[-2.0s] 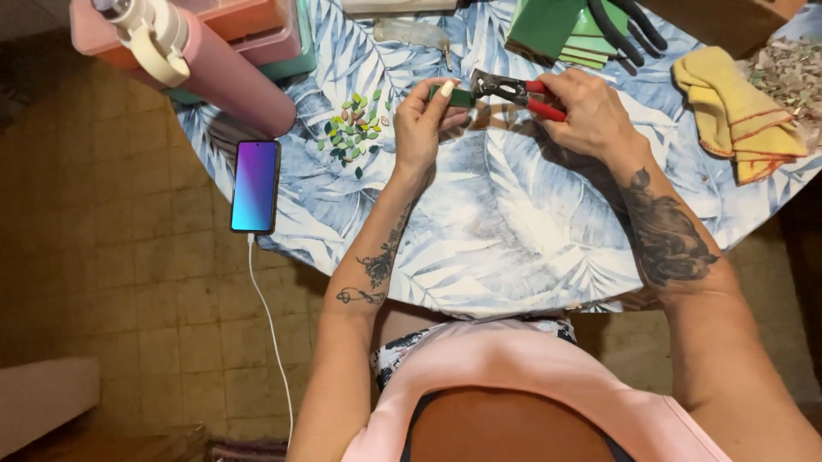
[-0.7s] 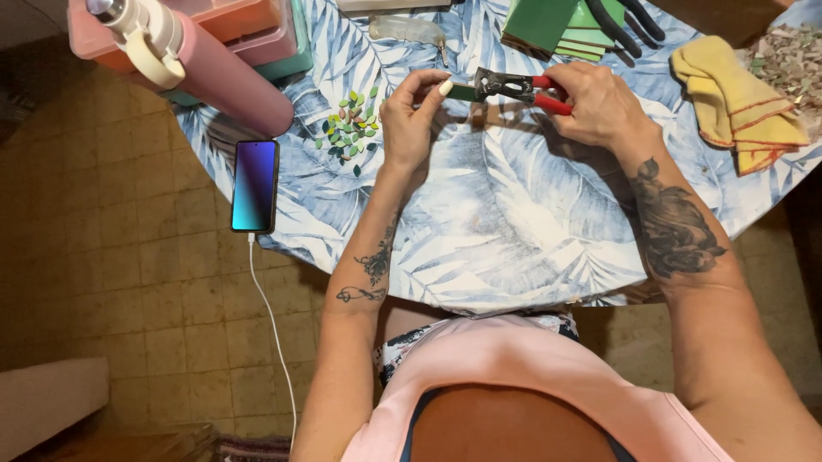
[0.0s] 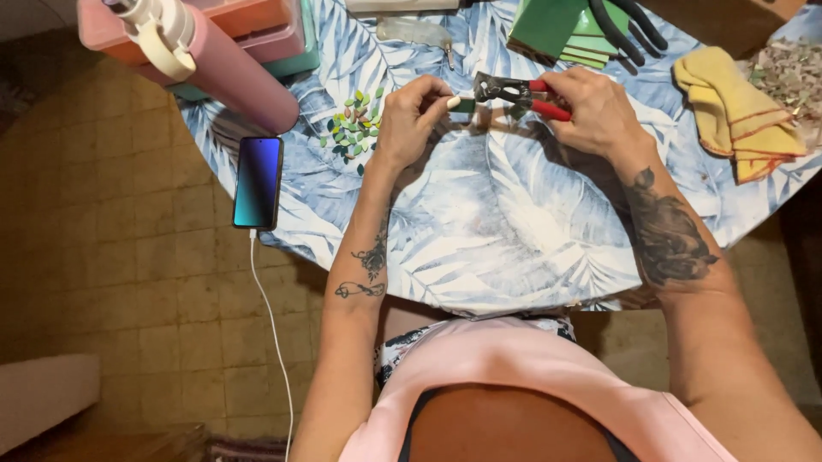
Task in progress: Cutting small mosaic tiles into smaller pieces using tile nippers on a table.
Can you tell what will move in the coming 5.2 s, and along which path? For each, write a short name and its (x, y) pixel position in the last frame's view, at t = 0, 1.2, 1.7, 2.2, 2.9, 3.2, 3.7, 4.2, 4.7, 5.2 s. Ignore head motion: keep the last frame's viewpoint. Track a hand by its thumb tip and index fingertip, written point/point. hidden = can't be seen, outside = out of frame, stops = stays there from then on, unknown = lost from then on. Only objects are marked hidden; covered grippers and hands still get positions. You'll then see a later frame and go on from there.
red-handled tile nippers: (523, 94) (525, 98) (521, 97) (523, 90) (525, 99) (525, 98) (524, 88) (568, 49) (586, 43) (560, 71)
left hand: (453, 99)/(451, 102) (462, 97)/(465, 83) (458, 95)/(461, 82) (462, 95)/(465, 83) (463, 98)/(470, 85) (463, 98)/(468, 84) (453, 91)/(454, 80) (571, 216)/(575, 214) (535, 121)/(545, 117) (481, 84)/(473, 84)
right hand: (546, 112)/(540, 86) (552, 118)/(542, 98) (546, 112)/(548, 104) (540, 108)/(541, 88) (550, 120)/(541, 91) (552, 112)/(555, 105) (548, 107)/(553, 85) (572, 73)/(576, 60) (580, 67)/(592, 46) (566, 93)/(565, 83)

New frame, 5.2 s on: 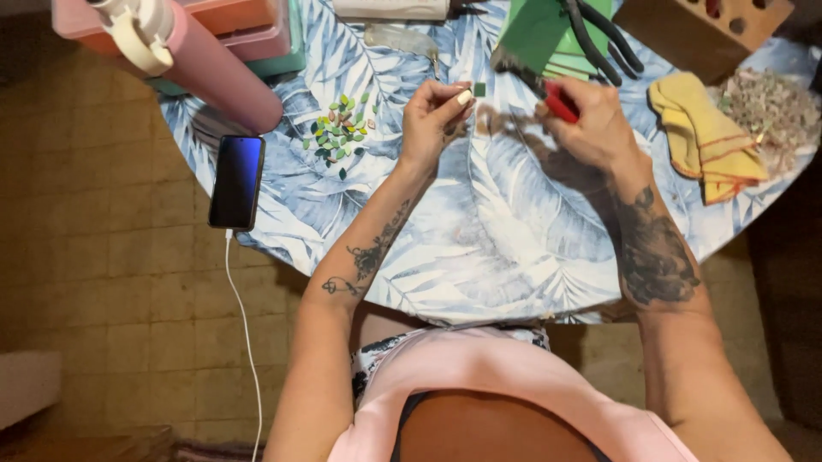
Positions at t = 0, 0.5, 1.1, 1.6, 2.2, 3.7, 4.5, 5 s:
red-handled tile nippers: (542, 89) (523, 109) (522, 124) (520, 124) (522, 128) (517, 132) stops
dark green tile piece: hidden (455, 92) (468, 104) (470, 106) (471, 116) hidden hidden hidden
left hand: (465, 97)/(457, 96) (448, 97)/(451, 81) (459, 98)/(456, 88) (466, 101)/(464, 91) (464, 112)/(469, 116) (455, 113)/(461, 125) (450, 118)/(465, 119) (453, 120)/(461, 127)
right hand: (547, 111)/(547, 100) (536, 134)/(534, 103) (534, 146)/(535, 113) (532, 150)/(532, 113) (542, 153)/(537, 126) (531, 143)/(534, 134) (524, 156)/(520, 123) (525, 156)/(522, 122)

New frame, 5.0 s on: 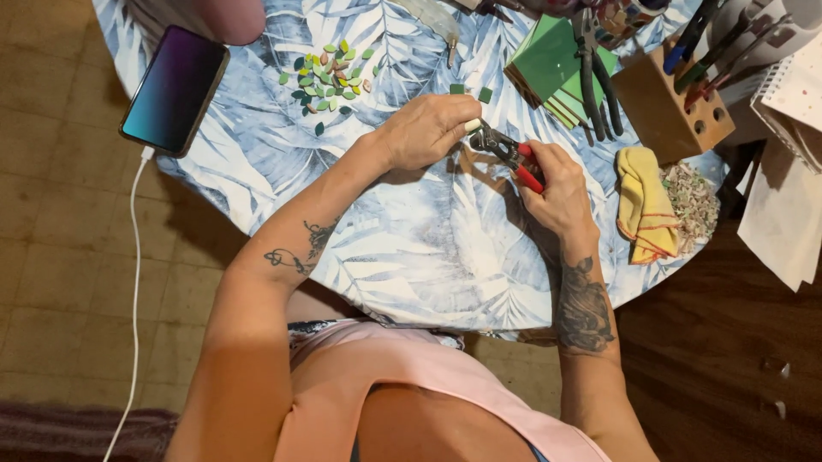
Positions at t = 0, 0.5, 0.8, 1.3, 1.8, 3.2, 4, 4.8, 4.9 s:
left hand: (474, 120)/(476, 130) (483, 126)/(483, 133) (490, 128)/(483, 140) (495, 134)/(482, 143) (493, 130)/(488, 138) stops
right hand: (517, 178)/(525, 146) (526, 177)/(530, 156) (528, 176)/(536, 162) (526, 184)/(537, 154) (527, 185)/(533, 158) (525, 180)/(535, 168) (528, 186)/(537, 157) (522, 197)/(529, 155) (521, 195)/(527, 155)

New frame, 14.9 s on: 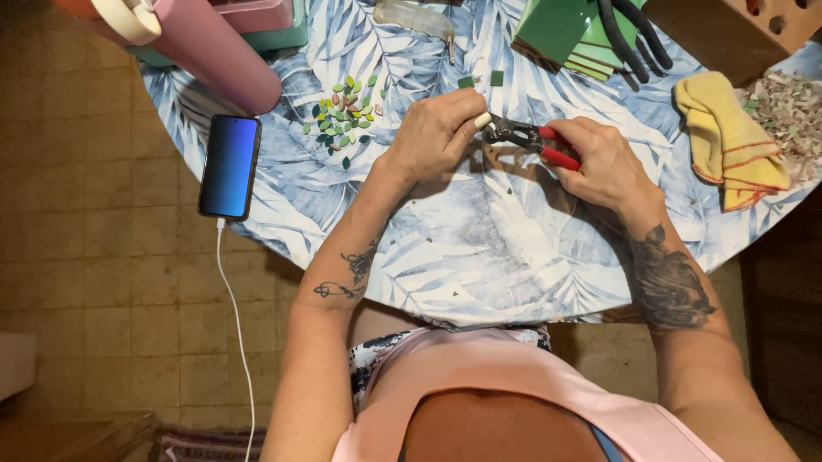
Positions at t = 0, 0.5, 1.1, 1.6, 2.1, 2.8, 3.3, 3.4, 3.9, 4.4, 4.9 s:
red-handled tile nippers: (533, 139) (532, 135) (534, 136) (529, 135) (527, 135) (528, 133) (558, 106) (555, 107) (551, 109) (567, 101) (572, 102)
left hand: (483, 116)/(480, 124) (480, 103)/(470, 120) (483, 105)/(475, 122) (478, 102)/(471, 121) (475, 100)/(471, 117) (472, 99)/(468, 118) (464, 87)/(470, 84) (462, 89)/(467, 86) (452, 80)/(467, 81) (423, 123)/(425, 119) (386, 188)/(370, 152)
right hand: (552, 163)/(546, 129) (546, 162)/(540, 124) (554, 158)/(545, 135) (542, 162)/(538, 126) (547, 162)/(536, 130) (548, 159)/(536, 138) (547, 135)/(554, 119) (545, 135)/(552, 119) (542, 131)/(550, 118) (557, 129)/(559, 113) (567, 127)/(569, 119)

